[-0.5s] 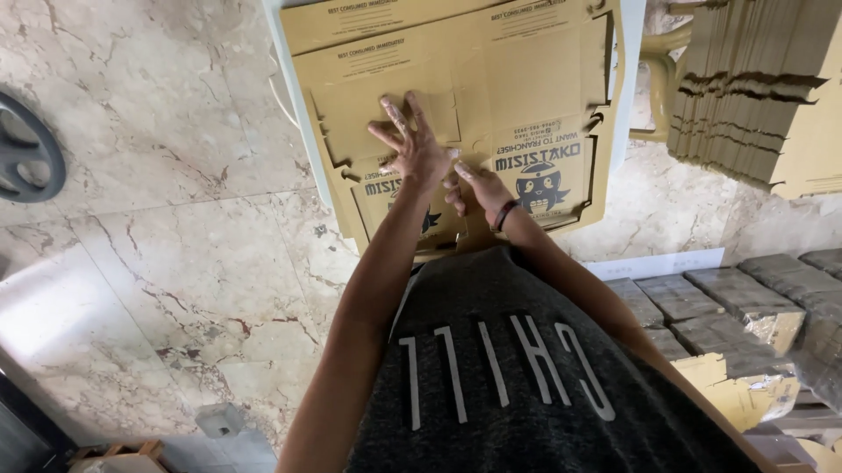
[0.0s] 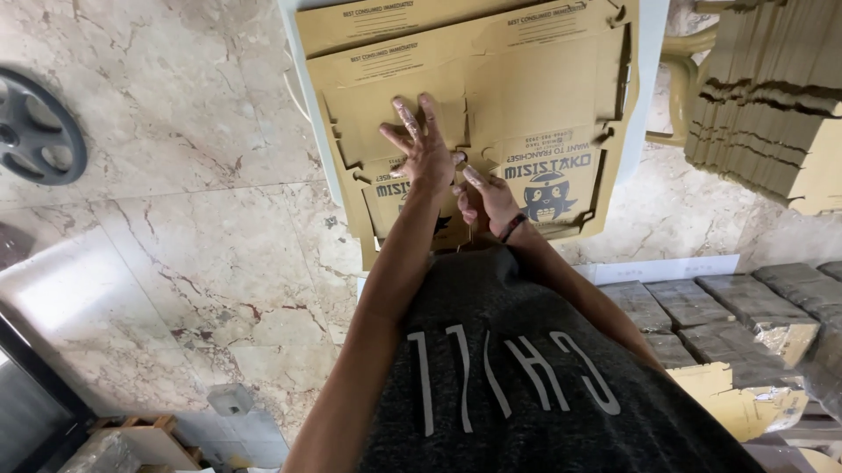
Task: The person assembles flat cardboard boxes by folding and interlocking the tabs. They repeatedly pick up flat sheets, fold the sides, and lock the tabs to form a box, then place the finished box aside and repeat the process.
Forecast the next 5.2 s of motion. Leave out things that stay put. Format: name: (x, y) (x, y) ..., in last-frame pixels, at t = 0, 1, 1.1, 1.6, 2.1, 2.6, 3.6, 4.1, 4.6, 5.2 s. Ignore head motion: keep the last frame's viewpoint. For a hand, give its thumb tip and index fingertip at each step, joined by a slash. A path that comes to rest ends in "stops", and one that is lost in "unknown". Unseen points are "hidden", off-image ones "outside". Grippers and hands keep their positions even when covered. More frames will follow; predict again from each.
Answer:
printed die-cut cardboard sheets: (467, 142) (471, 148) (469, 143) (468, 142) (471, 142) (473, 140) (475, 132) (471, 147) (466, 147) (435, 196)
left hand: (452, 159)/(424, 100) (483, 167)/(469, 172) (486, 155)/(471, 161) (480, 157)/(497, 174) (498, 157)/(501, 166) (479, 154)/(494, 179) (513, 158)/(520, 179) (497, 217)/(481, 220) (410, 71)/(393, 23) (336, 203)/(317, 171)
right hand: (464, 170)/(458, 192) (463, 212)/(484, 202) (478, 211)/(489, 211) (484, 166)/(516, 188) (489, 151)/(510, 166) (474, 158)/(506, 158) (470, 128)/(483, 123) (526, 163)/(538, 196) (468, 259)/(456, 250) (475, 265)/(479, 241)

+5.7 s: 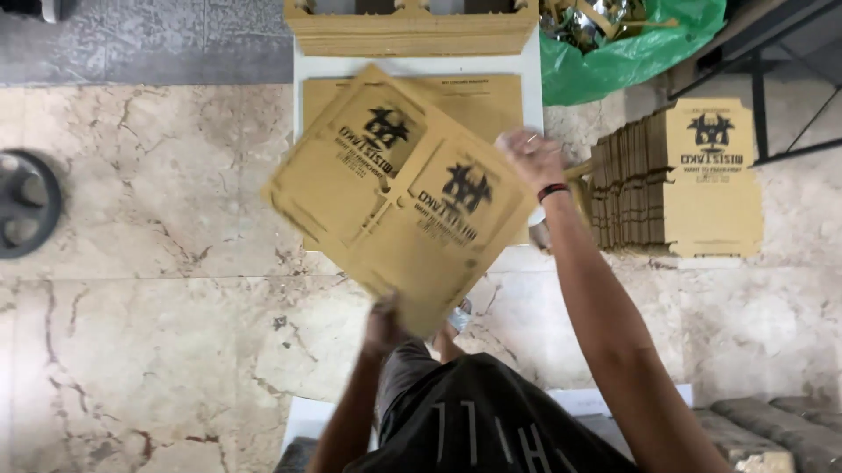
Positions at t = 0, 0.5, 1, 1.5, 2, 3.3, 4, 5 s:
printed die-cut cardboard sheets: (399, 197) (396, 223) (398, 177) (410, 173) (417, 171) (416, 169) (425, 166) (408, 180)
left hand: (403, 311)/(399, 290) (286, 298)/(293, 291) (302, 264)/(281, 243) (508, 247)/(482, 191) (508, 251)/(482, 189) (479, 246)/(491, 198) (471, 253)/(496, 207) (426, 238)/(468, 253)
right hand: (506, 151)/(518, 139) (496, 276)/(511, 278) (501, 256)/(503, 263) (504, 263)/(503, 268) (505, 263)/(509, 277) (511, 266)/(515, 269) (497, 252)/(515, 276) (441, 257)/(430, 274)

